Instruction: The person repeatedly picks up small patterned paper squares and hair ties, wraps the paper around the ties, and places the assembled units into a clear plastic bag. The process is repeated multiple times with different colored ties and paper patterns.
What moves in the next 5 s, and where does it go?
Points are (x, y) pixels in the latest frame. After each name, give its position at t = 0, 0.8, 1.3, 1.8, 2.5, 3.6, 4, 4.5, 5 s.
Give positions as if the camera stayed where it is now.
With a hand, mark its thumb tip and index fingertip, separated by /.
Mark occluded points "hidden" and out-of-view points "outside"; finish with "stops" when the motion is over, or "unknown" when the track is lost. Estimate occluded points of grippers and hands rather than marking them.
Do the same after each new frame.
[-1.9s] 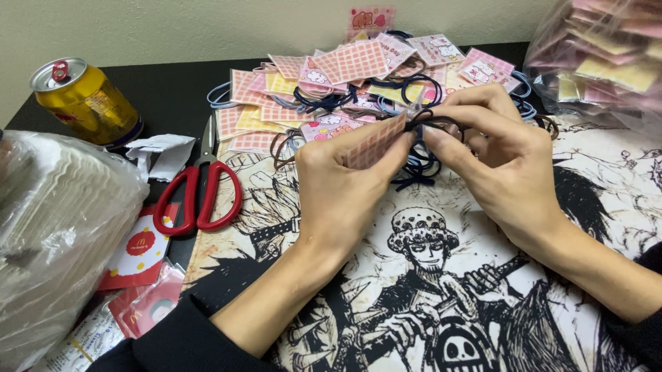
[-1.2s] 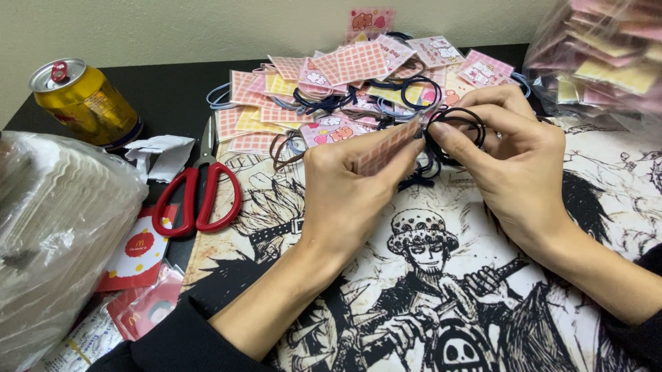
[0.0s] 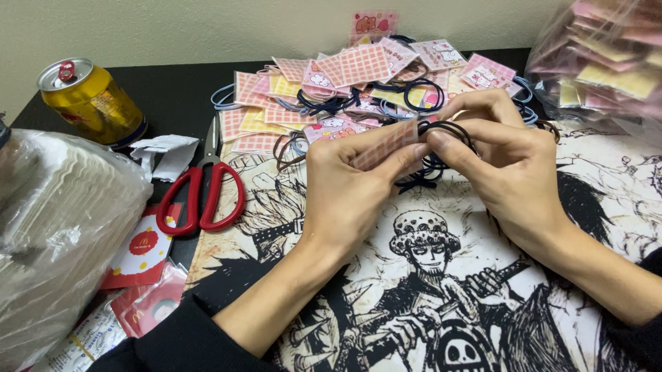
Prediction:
salmon checkered paper pouch: (387, 146) (416, 133) (409, 128) (420, 134) (439, 135) (446, 128) (441, 133) (429, 122) (436, 153)
dark brown hair ties: (447, 143) (464, 129) (457, 120) (464, 129) hidden hidden hidden hidden hidden
left hand: (426, 149)/(418, 121) (426, 141)/(421, 121) (405, 129)/(403, 116) (417, 134)/(415, 116) (434, 153)/(428, 126) (417, 137)/(415, 124) (413, 139)/(410, 123) (408, 137)/(408, 116) (447, 184)/(444, 166)
right hand: (436, 139)/(430, 129) (446, 128)/(431, 121) (445, 131)/(429, 111) (437, 139)/(419, 145) (436, 147)/(412, 137) (446, 131)/(418, 120) (446, 128)/(423, 120) (450, 131)/(440, 108) (454, 132)/(451, 81)

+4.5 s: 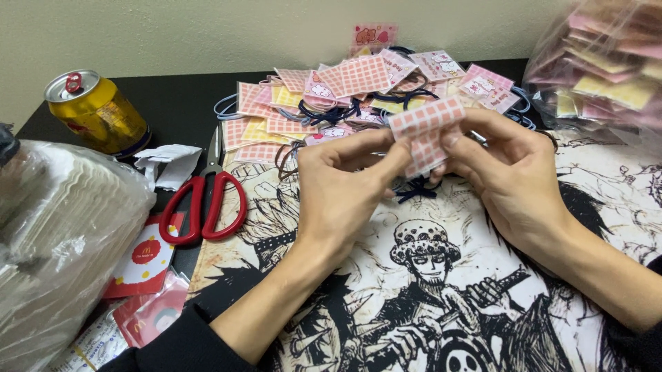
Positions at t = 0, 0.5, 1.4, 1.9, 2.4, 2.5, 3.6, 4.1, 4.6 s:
salmon checkered paper pouch: (427, 134) (434, 164) (429, 158) (426, 156) (425, 156) (425, 156) (426, 152) stops
left hand: (406, 149)/(406, 129) (445, 195)/(442, 177) (430, 157)/(435, 152) (420, 149)/(424, 141) (416, 148)/(421, 142) (414, 150)/(419, 142) (425, 152)/(428, 141) stops
right hand: (448, 144)/(437, 121) (452, 145)/(448, 94) (456, 134)/(439, 127) (464, 130)/(451, 123) (463, 129)/(446, 121) (464, 128)/(447, 122) (468, 126)/(453, 122) (469, 125)/(452, 122) (477, 116)/(454, 119)

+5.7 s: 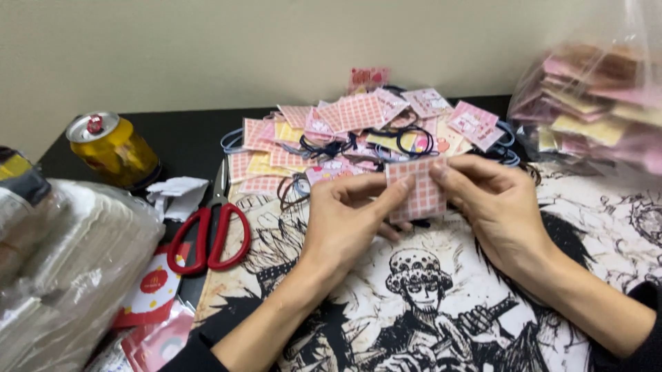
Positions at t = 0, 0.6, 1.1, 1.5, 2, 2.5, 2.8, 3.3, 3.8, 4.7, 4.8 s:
salmon checkered paper pouch: (416, 189) (400, 202) (400, 199) (408, 192) (415, 190) (411, 188) (411, 187) (414, 187) stops
left hand: (406, 189)/(411, 178) (418, 196)/(411, 180) (415, 188)/(415, 182) (409, 186)/(411, 175) (405, 183)/(411, 175) (400, 182)/(404, 176) (396, 178)/(400, 171) (389, 173)/(398, 170) (390, 174)/(396, 164) (388, 168)/(393, 166) (389, 168)/(394, 167)
right hand: (446, 176)/(433, 164) (432, 182)/(425, 183) (432, 178)/(425, 177) (442, 172)/(434, 176) (447, 166)/(440, 170) (453, 164)/(438, 164) (457, 161)/(434, 165) (465, 155)/(442, 161) (472, 150)/(446, 158) stops

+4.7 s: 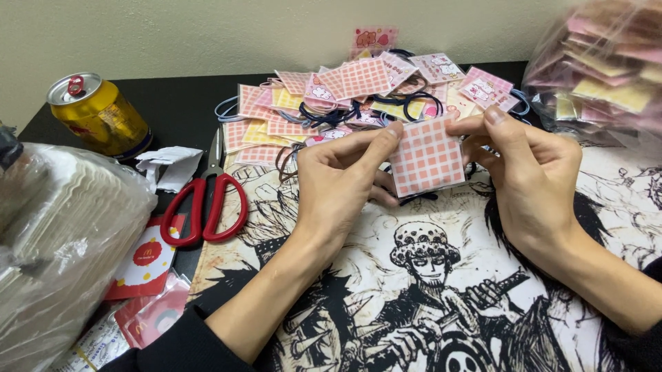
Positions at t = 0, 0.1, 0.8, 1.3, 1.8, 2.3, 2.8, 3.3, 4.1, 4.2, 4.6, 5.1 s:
salmon checkered paper pouch: (427, 156) (428, 156) (426, 158) (476, 127) outside outside outside hidden hidden hidden hidden hidden
black hair tie: hidden hidden hidden hidden hidden hidden hidden hidden hidden hidden (505, 124) (480, 146)
left hand: (397, 131)/(402, 131) (398, 131)/(403, 132) (393, 134)/(399, 128) (452, 125)/(458, 112) (582, 90)/(542, 64) outside outside (613, 29)/outside (502, 105)/(463, 60) (495, 111)/(454, 70) (469, 151)/(428, 127) (442, 162)/(420, 134)
right hand: (489, 115)/(460, 123) (490, 115)/(459, 125) (489, 116)/(456, 128) (556, 89)/(507, 103) outside outside outside outside (525, 73)/(513, 40) (521, 78)/(506, 53) (491, 126)/(477, 102) (477, 142)/(475, 114)

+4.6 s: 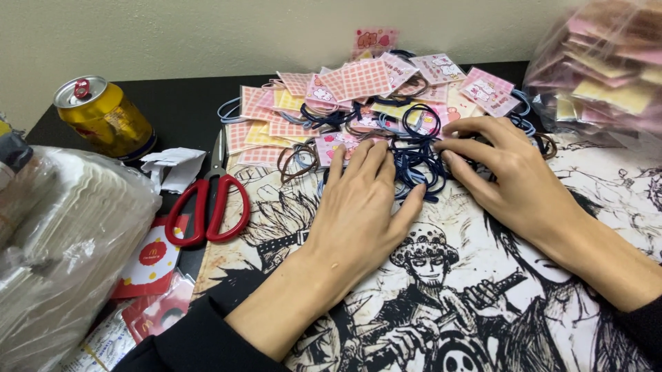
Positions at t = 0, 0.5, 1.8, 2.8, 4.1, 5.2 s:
pink checkered paper pouch: hidden hidden hidden (402, 176) (394, 183) (413, 148)
black hair tie: (458, 162) (441, 180) (436, 181) (418, 188) (465, 161) (482, 152)
left hand: (425, 187)/(395, 163) (401, 197)/(385, 171) (384, 202)/(395, 179) (403, 178)/(407, 164) (406, 189)/(404, 170) (369, 149)/(354, 121)
right hand: (446, 164)/(435, 143) (438, 176)/(436, 152) (442, 162)/(437, 157) (426, 182)/(415, 172) (448, 151)/(434, 156) (467, 140)/(446, 158)

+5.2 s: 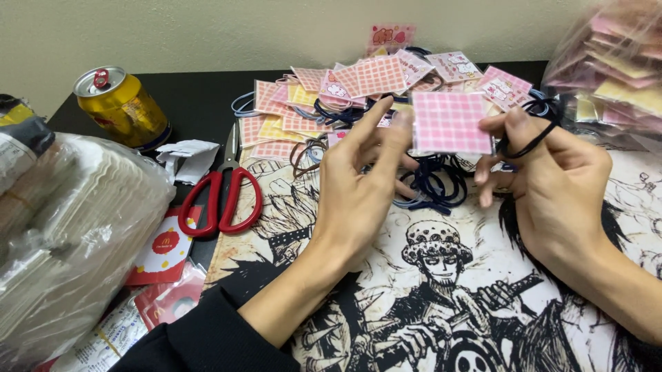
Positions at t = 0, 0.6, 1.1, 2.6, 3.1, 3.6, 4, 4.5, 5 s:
pink checkered paper pouch: (451, 123) (433, 122) (436, 140) (425, 153) (418, 155) (420, 154) (423, 151) stops
black hair tie: (529, 128) (493, 137) (470, 173) (451, 161) (451, 161) (452, 161) (452, 164) (453, 164) (445, 169)
left hand: (406, 121)/(385, 93) (418, 157)/(407, 107) (427, 157)/(424, 131) (441, 163)/(442, 140) (432, 164)/(435, 136) (434, 166)/(439, 138) (436, 164)/(434, 141) (439, 163)/(439, 144) (440, 165)/(437, 148)
right hand: (512, 115)/(485, 135) (499, 128)/(485, 131) (449, 162)/(449, 144) (458, 160)/(451, 143) (457, 158)/(448, 143) (458, 160)/(448, 141) (456, 162)/(447, 142) (457, 161)/(447, 145) (455, 163)/(444, 153)

